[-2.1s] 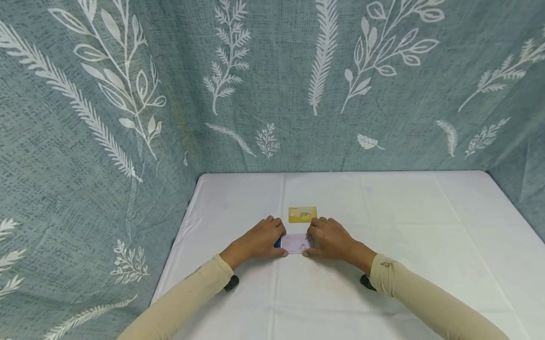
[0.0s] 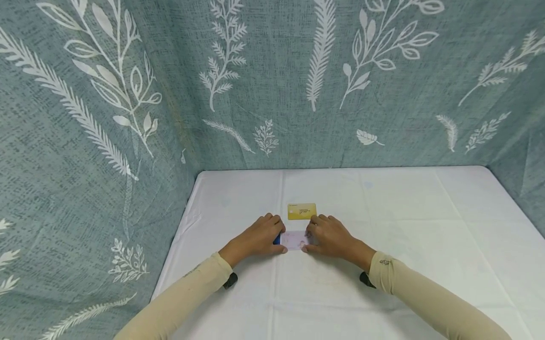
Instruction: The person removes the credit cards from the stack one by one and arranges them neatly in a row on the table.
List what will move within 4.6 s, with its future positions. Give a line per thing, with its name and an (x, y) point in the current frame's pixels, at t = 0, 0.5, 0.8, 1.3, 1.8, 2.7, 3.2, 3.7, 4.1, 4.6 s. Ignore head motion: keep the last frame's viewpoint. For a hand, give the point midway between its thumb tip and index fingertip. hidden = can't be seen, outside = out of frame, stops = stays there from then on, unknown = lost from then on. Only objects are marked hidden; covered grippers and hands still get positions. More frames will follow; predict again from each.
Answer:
left hand: (275, 238) (275, 238) (275, 238) (277, 234) (278, 227) (275, 216) (276, 212) stops
right hand: (294, 238) (294, 239) (294, 239) (300, 230) (303, 224) (305, 213) (303, 212) stops

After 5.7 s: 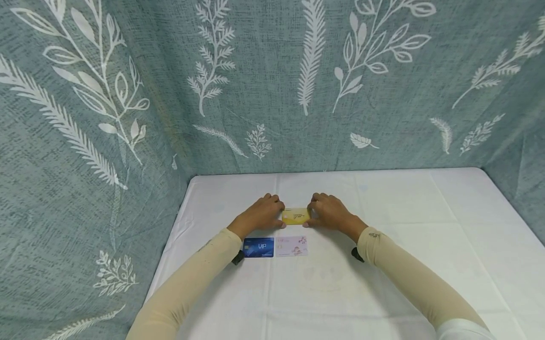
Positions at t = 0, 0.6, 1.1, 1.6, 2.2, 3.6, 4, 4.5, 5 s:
yellow credit card: (295, 216) (295, 216) (296, 216) (295, 216) (297, 217) (301, 218) (302, 219) (304, 221) (306, 223)
right hand: (295, 216) (295, 216) (295, 216) (295, 215) (296, 216) (299, 217) (300, 218) (303, 220) (306, 222)

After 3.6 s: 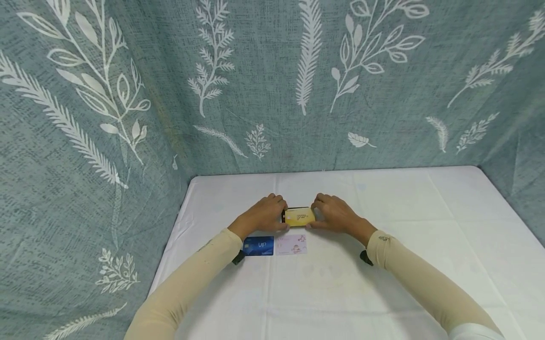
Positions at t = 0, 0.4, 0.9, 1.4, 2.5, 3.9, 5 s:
yellow credit card: (300, 217) (301, 218) (303, 219) (306, 221) (310, 224) (315, 229) (319, 234)
left hand: (277, 217) (277, 218) (279, 219) (281, 221) (286, 223) (291, 230) (296, 233)
right hand: (298, 216) (299, 217) (302, 219) (305, 221) (310, 224) (314, 229) (319, 233)

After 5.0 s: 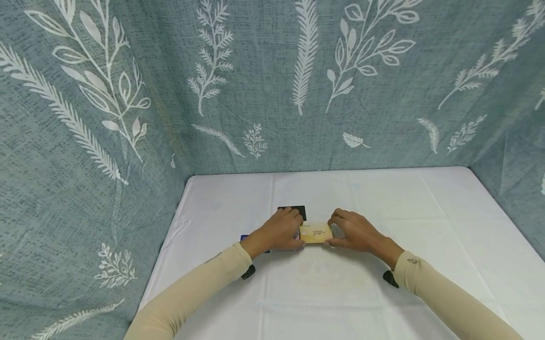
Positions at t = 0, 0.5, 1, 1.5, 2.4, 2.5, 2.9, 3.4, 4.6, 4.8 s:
left hand: (292, 232) (293, 234) (293, 237) (293, 238) (293, 238) (293, 238) (294, 238) (294, 239) (271, 223) (268, 222)
right hand: (314, 233) (316, 234) (316, 236) (317, 237) (316, 237) (316, 237) (317, 238) (317, 238) (314, 223) (309, 222)

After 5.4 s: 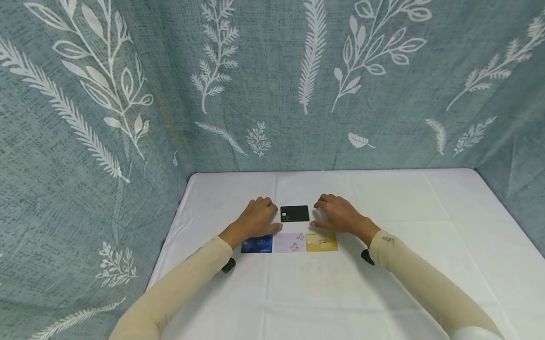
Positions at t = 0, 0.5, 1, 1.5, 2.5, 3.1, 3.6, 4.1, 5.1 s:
black credit card: (295, 213) (294, 214) (294, 214) (294, 214) (294, 214) (295, 214) (297, 214) (300, 216) (306, 218)
left hand: (269, 217) (272, 215) (274, 214) (275, 214) (273, 214) (274, 214) (277, 213) (280, 214) (285, 218)

